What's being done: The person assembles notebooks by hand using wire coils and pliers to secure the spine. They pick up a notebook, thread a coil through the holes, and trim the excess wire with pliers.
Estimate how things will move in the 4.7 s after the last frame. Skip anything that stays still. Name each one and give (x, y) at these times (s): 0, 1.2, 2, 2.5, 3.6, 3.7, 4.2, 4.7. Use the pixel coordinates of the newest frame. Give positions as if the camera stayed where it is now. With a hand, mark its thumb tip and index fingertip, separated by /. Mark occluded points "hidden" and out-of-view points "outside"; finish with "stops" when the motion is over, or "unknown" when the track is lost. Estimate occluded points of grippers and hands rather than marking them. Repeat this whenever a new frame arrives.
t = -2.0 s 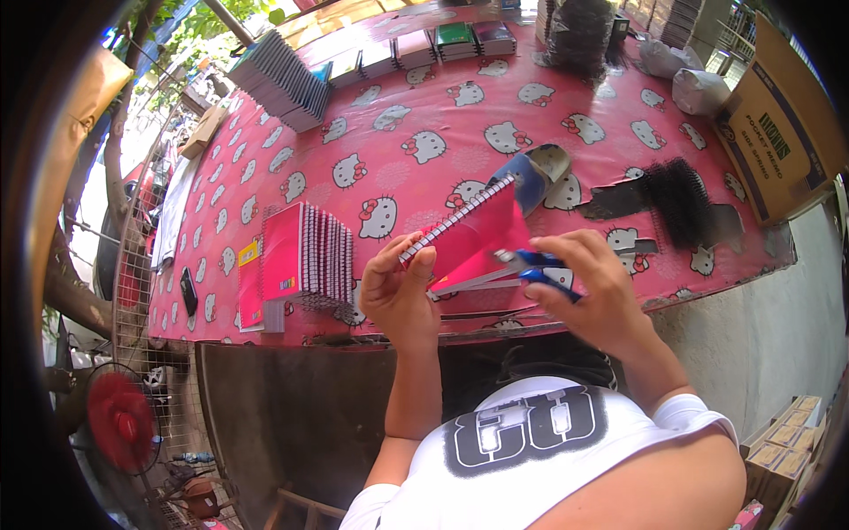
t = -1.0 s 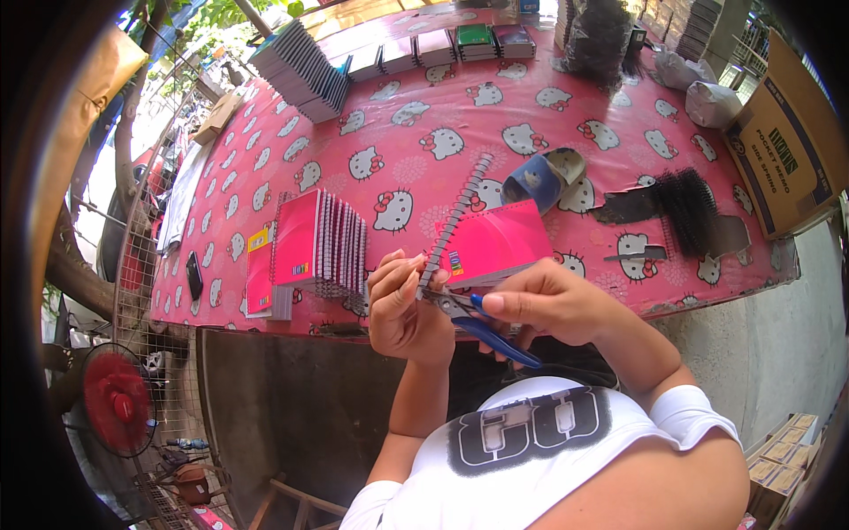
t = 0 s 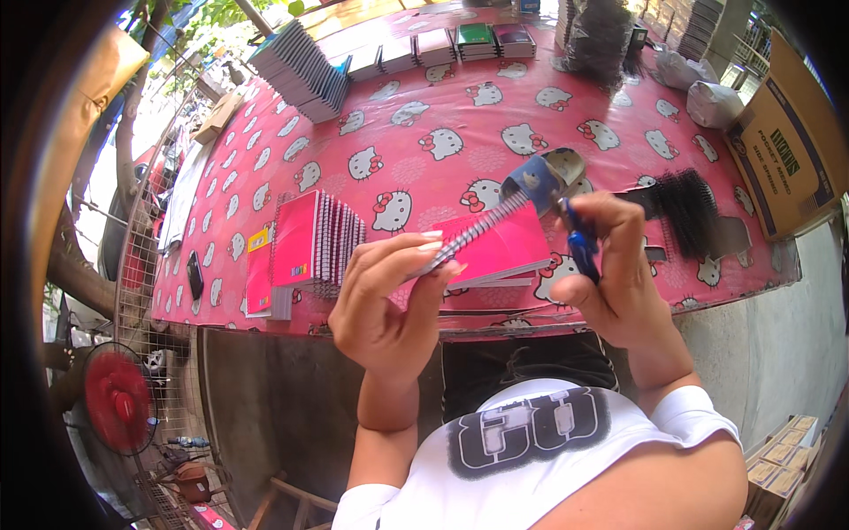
pink spiral notebook: (471, 238) (285, 235) (293, 234) stops
pink notebook: (507, 249) (507, 249) (493, 245) (489, 235) (482, 235) (482, 234) (495, 236) (488, 238)
blue-handled pliers: (580, 245) (629, 251) (638, 258) stops
black wire coil: hidden hidden hidden hidden hidden hidden (609, 204) (561, 219)
left hand: (457, 260)/(438, 248) (301, 250)/(288, 248) (358, 282)/(317, 256) (395, 271)/(381, 253) (447, 245)/(430, 211) (447, 252)/(428, 219) (494, 234)/(486, 217) (505, 236)/(492, 219)
right hand: (529, 284)/(551, 217) (625, 261)/(639, 236) (519, 231)/(532, 203) (470, 295)/(449, 273) (513, 245)/(520, 211) (505, 249)/(512, 219) (609, 193)/(619, 186) (556, 234)/(549, 208)

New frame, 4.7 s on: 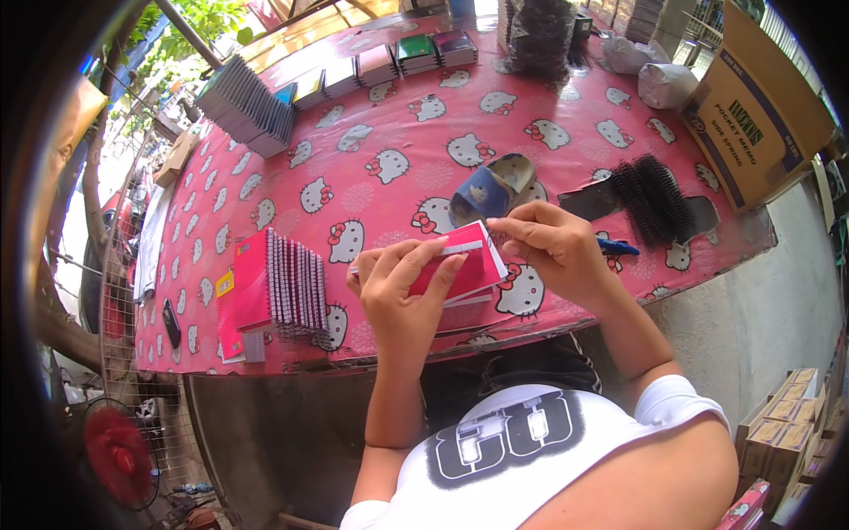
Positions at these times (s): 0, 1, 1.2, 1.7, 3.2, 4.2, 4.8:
blue-handled pliers: (616, 246) (616, 246) (616, 246) (616, 246) (616, 246) (616, 246) (517, 314)
blue slide sandal: (491, 189) (491, 189) (491, 189) (491, 189) (528, 195) (500, 194) (501, 198)
black wire coil: (511, 232) (506, 239) (504, 242) (505, 245) (526, 240) (444, 245) (462, 259)
left hand: (455, 258)/(439, 242) (457, 256)/(437, 247) (452, 264)/(439, 248) (455, 269)/(443, 249) (465, 252)/(438, 237) (403, 259)/(381, 241) (469, 300)/(454, 298)
right hand: (509, 247)/(496, 222) (497, 253)/(487, 240) (484, 253)/(482, 230) (473, 255)/(475, 231) (520, 204)/(499, 174) (530, 203)/(522, 166) (526, 331)/(522, 290)

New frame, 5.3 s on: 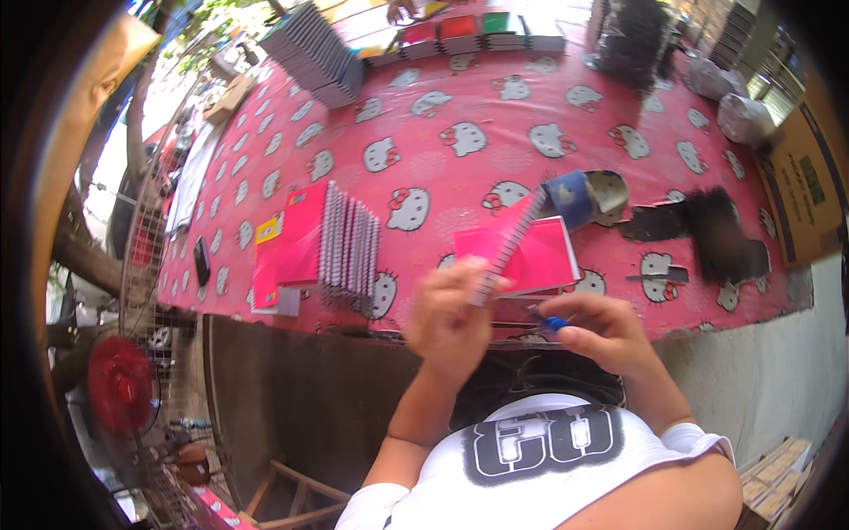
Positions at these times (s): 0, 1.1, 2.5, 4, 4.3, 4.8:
pink notebook: (504, 245) (298, 239) stops
pink notebook: (533, 257) (533, 257) (533, 257) (533, 257) (533, 257) (515, 246)
blue-handled pliers: (553, 322) (658, 263) hidden (652, 260) (670, 269) (670, 269)
black wire coil: (511, 244) (274, 235) stops
left hand: (467, 282)/(451, 290) outside outside (325, 154)/(320, 177) (299, 186)/(301, 173) (400, 326)/(410, 312)
right hand: (569, 328)/(555, 310) (653, 266)/(665, 249) unknown

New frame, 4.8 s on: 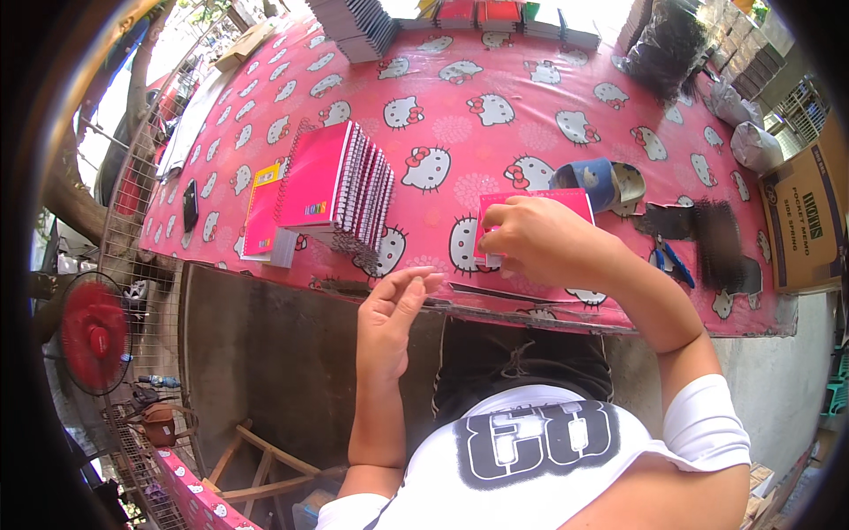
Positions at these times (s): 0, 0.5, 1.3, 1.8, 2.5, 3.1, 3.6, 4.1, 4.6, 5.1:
blue slide sandal: (597, 184) (597, 184) (597, 184) (597, 184) (597, 184) (597, 184) (597, 184) (597, 184) (597, 184) (694, 208)
black wire coil: hidden hidden hidden (634, 208) (632, 212) (620, 222) (608, 227) (594, 214) (620, 229) (633, 236)
left hand: (415, 280)/(425, 268) (442, 265)/(446, 244) (499, 224)/(498, 197) (544, 214)/(537, 196) (552, 220)/(551, 187) (552, 227)/(554, 202) (550, 227)/(555, 196) (559, 225)/(561, 201) (556, 229)/(552, 207) (573, 225)/(558, 204)
right hand: (512, 263)/(495, 252) (519, 257)/(499, 250) (555, 231)/(572, 210) (619, 214)/(637, 201) (642, 212)/(641, 187) (608, 228)/(608, 208) (587, 229)/(585, 212) (570, 224)/(586, 204) (612, 192)/(616, 171) (639, 188)/(629, 167)

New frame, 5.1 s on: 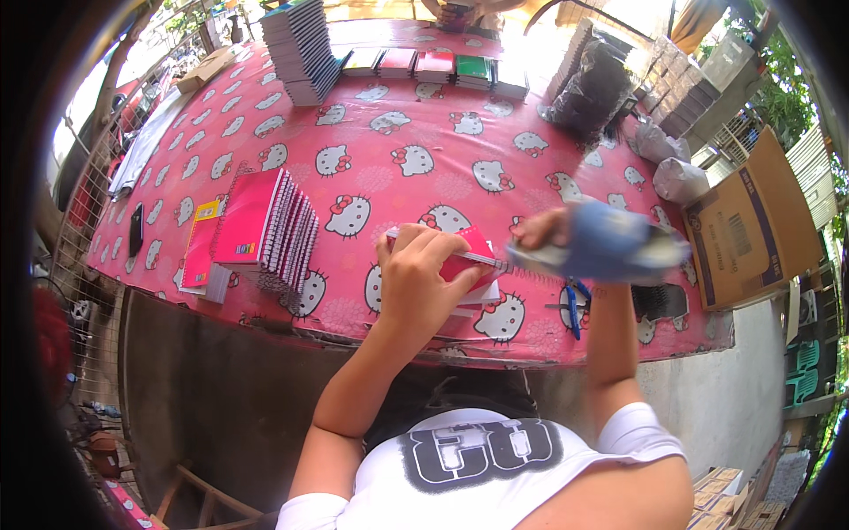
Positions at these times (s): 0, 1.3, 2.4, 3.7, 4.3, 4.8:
pink notebook: (451, 258) (453, 265) (447, 268) (423, 273) (399, 268) (389, 352)
blue slide sandal: (600, 244) (509, 207) (501, 208) stops
black wire coil: (533, 274) (492, 248) (462, 252) (416, 252) (378, 254) (345, 307)
left hand: (476, 268)/(460, 249) (439, 250)/(417, 230) (438, 256)/(431, 243) (411, 266)/(404, 238) (397, 272)/(381, 246) (362, 309)/(373, 290)
right hand: (543, 230)/(534, 211) (534, 219)/(541, 198) (460, 251)/(467, 247) (427, 296)/(449, 262) (399, 261)/(399, 245) (376, 302)/(367, 289)

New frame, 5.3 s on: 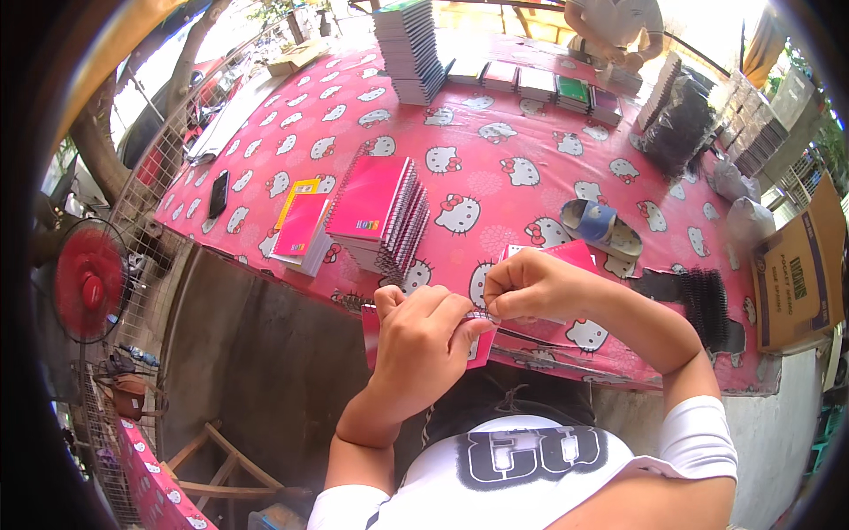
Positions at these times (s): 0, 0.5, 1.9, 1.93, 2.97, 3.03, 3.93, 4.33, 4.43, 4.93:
pink notebook: (427, 337) (374, 185) (371, 196) stops
pink notebook: (564, 262) (564, 262) (559, 267) (562, 267) (542, 280) (542, 280) (560, 277) stops
black wire coil: (444, 314) (393, 184) (373, 188) (373, 188) hidden hidden hidden hidden hidden hidden
black wire coil: hidden hidden hidden hidden hidden hidden hidden (706, 285) (670, 271) (616, 287)
left hand: (484, 323)/(465, 313) (288, 227)/(300, 203) (384, 519)/(455, 501) outside (491, 251)/(506, 244) (513, 252)/(506, 233) (557, 275)/(553, 254) (570, 276)/(570, 259) (567, 277)/(567, 262) (567, 280)/(565, 264)
right hand: (493, 318)/(493, 314) (382, 153)/(372, 127) (521, 311)/(504, 291) (522, 311)/(505, 291) (564, 263)/(555, 229) (539, 296)/(534, 267) (609, 273)/(624, 260) (693, 276)/(696, 269) (659, 278)/(662, 268) (602, 289)/(600, 273)

